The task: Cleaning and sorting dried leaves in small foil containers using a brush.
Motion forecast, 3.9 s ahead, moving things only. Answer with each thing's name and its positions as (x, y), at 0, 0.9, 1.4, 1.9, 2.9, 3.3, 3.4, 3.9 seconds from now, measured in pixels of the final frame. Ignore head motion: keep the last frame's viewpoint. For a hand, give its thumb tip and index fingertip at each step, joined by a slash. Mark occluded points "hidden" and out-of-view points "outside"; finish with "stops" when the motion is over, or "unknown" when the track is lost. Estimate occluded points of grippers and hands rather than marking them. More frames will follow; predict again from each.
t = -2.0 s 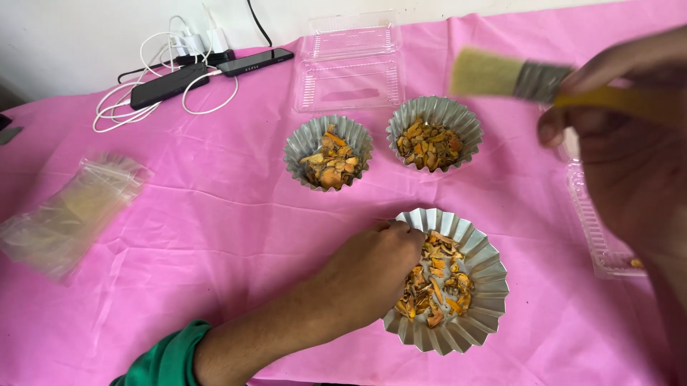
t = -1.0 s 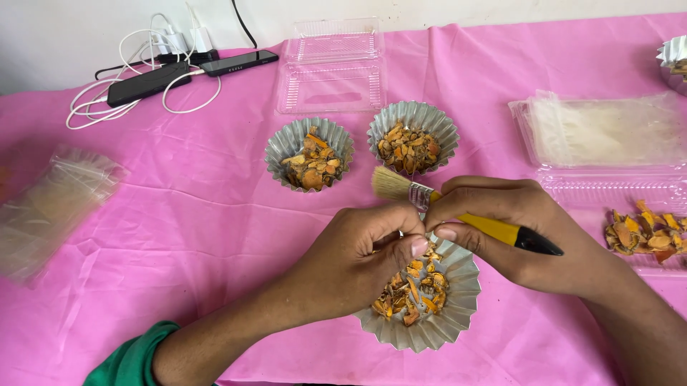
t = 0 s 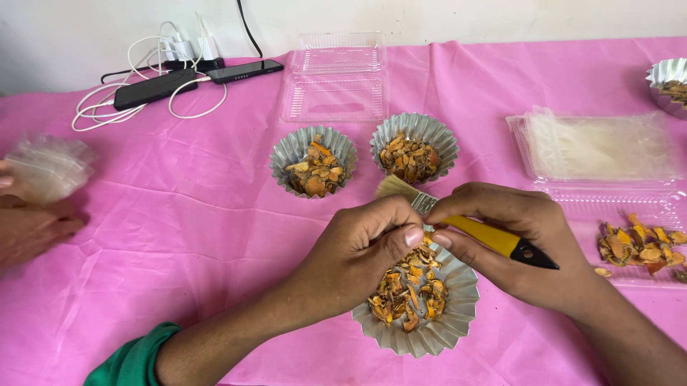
yellow-handled paintbrush: (464, 223) (462, 232) (468, 231) (549, 206) (551, 235) (553, 233) (535, 245) (544, 251)
small dried orange leaf piece: (427, 231) (419, 224) (422, 224) (415, 217) (418, 226) stops
left hand: (420, 230)/(411, 250) (414, 229)/(409, 246) (419, 229)/(434, 222) (414, 228)/(419, 228) (417, 236)/(426, 233) (415, 235)/(423, 232) (411, 233)/(421, 228) (415, 236)/(424, 234)
right hand: (437, 236)/(427, 219) (430, 231)/(429, 226) (432, 226)/(433, 223) (548, 218)/(546, 173) (556, 259)/(528, 217) (551, 254)/(523, 217) (530, 262)/(498, 231) (528, 267)/(494, 246)

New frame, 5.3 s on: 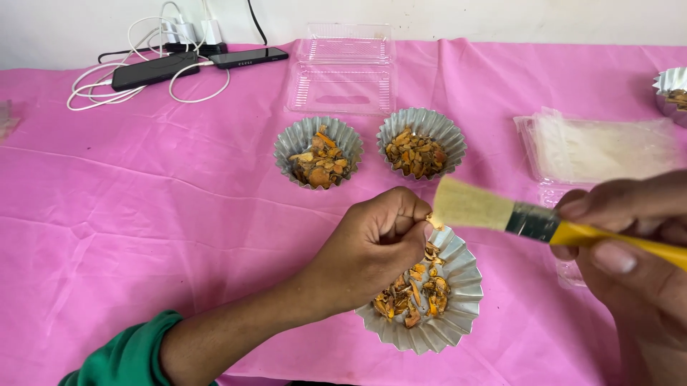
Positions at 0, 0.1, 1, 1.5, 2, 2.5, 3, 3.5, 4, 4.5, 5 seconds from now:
yellow-handled paintbrush: (574, 232) (559, 238) (560, 253) (584, 242) (572, 271) (492, 209) outside (556, 173) (465, 211) (465, 216) (426, 246)
small dried orange leaf piece: (434, 221) (433, 221) (430, 221) (431, 220) (428, 222) (442, 238) (650, 181) (623, 206) (587, 237) stops
left hand: (427, 230)/(421, 240) (426, 230)/(419, 240) (425, 231)/(417, 242) (425, 229)/(415, 239) (426, 231)/(417, 245) (437, 241)/(435, 255) (430, 268)/(421, 283) (351, 266)/(384, 264) (384, 296)/(390, 304) (401, 294)/(407, 297) (369, 286)/(376, 287)
right hand: (610, 249)/(599, 210) (587, 257)/(566, 223) (561, 257)/(532, 246) (602, 264)/(565, 233) (568, 276)/(543, 268) (445, 263)/(450, 226) (638, 184)/(652, 188) (526, 196)/(512, 199) (444, 236)/(427, 232) (441, 243)/(426, 240) (413, 293)/(401, 283)

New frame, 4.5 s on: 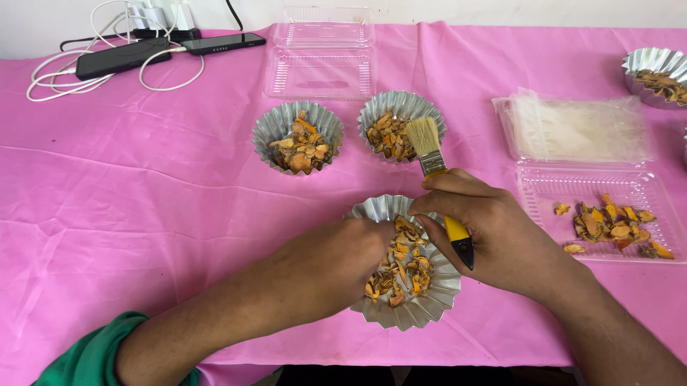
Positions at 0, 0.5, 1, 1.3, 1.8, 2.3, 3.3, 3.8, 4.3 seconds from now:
yellow-handled paintbrush: (442, 193) (407, 225) (405, 219) (403, 218) (430, 204) (448, 195) (440, 195) (437, 197) (436, 206)
left hand: (382, 272)/(388, 275) (352, 268)/(360, 269) (351, 277)/(352, 283) (352, 279)/(358, 281) (420, 249)/(401, 262) (397, 240)/(377, 253) (332, 264)/(360, 273) (329, 286)/(349, 306) (406, 241)/(383, 257)
right hand: (420, 220)/(406, 218) (394, 271)/(383, 263) (386, 267)/(384, 263) (387, 260)/(388, 262) (424, 252)/(409, 240) (435, 239)/(426, 236) (427, 239)/(411, 224) (423, 243)/(409, 226) (417, 253)/(410, 231)

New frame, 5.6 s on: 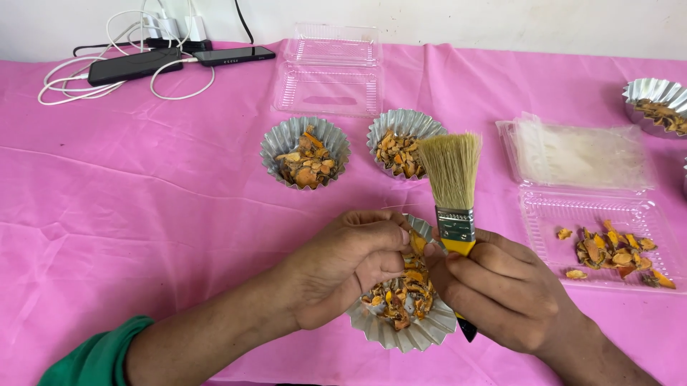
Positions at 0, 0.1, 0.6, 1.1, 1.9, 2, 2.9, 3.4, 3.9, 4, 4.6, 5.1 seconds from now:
yellow-handled paintbrush: (457, 240) (458, 242) (461, 246) (470, 240) (531, 272) (513, 282) (508, 273) (527, 292) (472, 251) (473, 253) (470, 250) (467, 251)
pale orange dried leaf piece: (416, 242) (418, 243) (422, 243) (417, 241) (404, 222) (404, 222) (403, 221) (403, 220) (427, 253) (428, 254) (431, 258) (431, 262)
left hand: (414, 242)/(431, 240) (412, 243)/(427, 241) (413, 246)/(420, 242) (411, 248)/(389, 247) (396, 242)/(379, 241) (395, 242)/(374, 240) (396, 242)/(376, 241) (392, 244)/(373, 241) (414, 282)/(404, 280) (416, 276)/(407, 277) (424, 255)/(429, 250) (418, 264)/(419, 259)
right hand: (435, 269)/(443, 275) (434, 265)/(444, 274) (434, 255)/(453, 291) (440, 275)/(442, 270) (541, 295)/(507, 250) (512, 290)/(489, 258) (508, 281)/(481, 254) (510, 285)/(482, 279) (431, 263)/(430, 246) (433, 264)/(432, 250) (445, 260)/(447, 258) (455, 259)/(445, 264)

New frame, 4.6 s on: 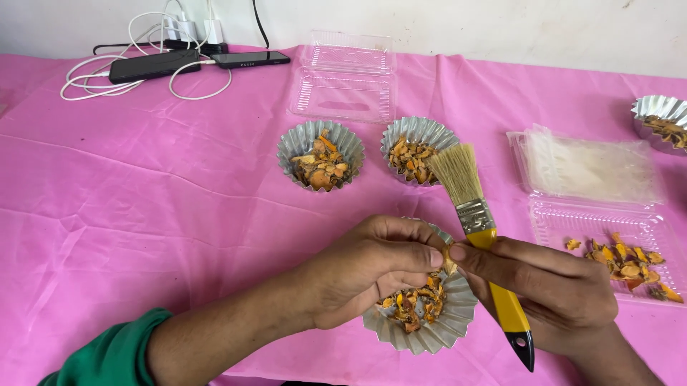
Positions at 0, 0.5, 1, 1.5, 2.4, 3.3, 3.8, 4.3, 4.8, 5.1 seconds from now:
yellow-handled paintbrush: (487, 253) (484, 254) (482, 257) (536, 261) (545, 273) (540, 285) (572, 250) (497, 256) (617, 287) (676, 303)
pale orange dried leaf piece: (449, 261) (448, 264) (444, 269) (438, 261) (423, 234) (419, 228) (424, 235) (456, 275) hidden hidden
left hand: (441, 257)/(446, 252) (436, 266)/(437, 261) (435, 269)/(429, 265) (424, 272)/(419, 266) (413, 247)/(399, 245) (412, 246)/(401, 246) (412, 249)/(405, 249) (443, 285)/(439, 291) (366, 274)/(392, 277) (362, 277)/(380, 287)
right hand: (462, 263)/(465, 261) (472, 262)/(462, 267) (472, 270)/(462, 266) (526, 271)/(511, 243) (581, 295)/(537, 264) (563, 291)/(517, 272) (629, 270)/(566, 246) (467, 280)/(463, 269) (642, 237)/(657, 263) (637, 264)/(646, 260)

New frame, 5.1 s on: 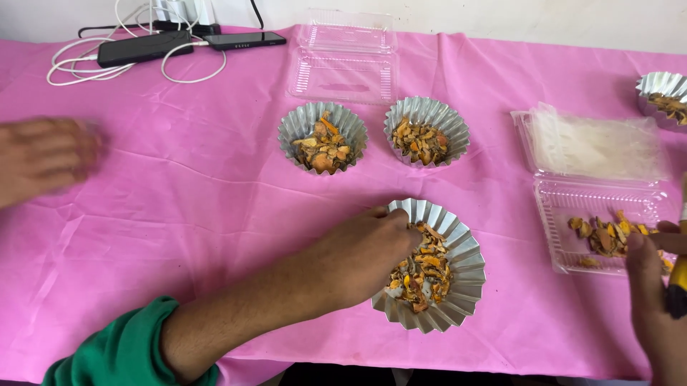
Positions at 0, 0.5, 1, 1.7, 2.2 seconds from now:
yellow-handled paintbrush: (678, 273) (523, 283) (519, 287) (525, 284) (509, 250)
narrow dried orange leaf piece: hidden hidden hidden (442, 256) (457, 262)
left hand: (367, 257)/(386, 266) (434, 274)/(413, 279) (430, 260)/(404, 269) (441, 259)/(419, 266) (463, 275)/(437, 273)
right hand: (641, 237)/(649, 233) (489, 292)/(486, 293) (489, 301)/(483, 301) (493, 296)/(489, 289) (473, 263)/(476, 255)

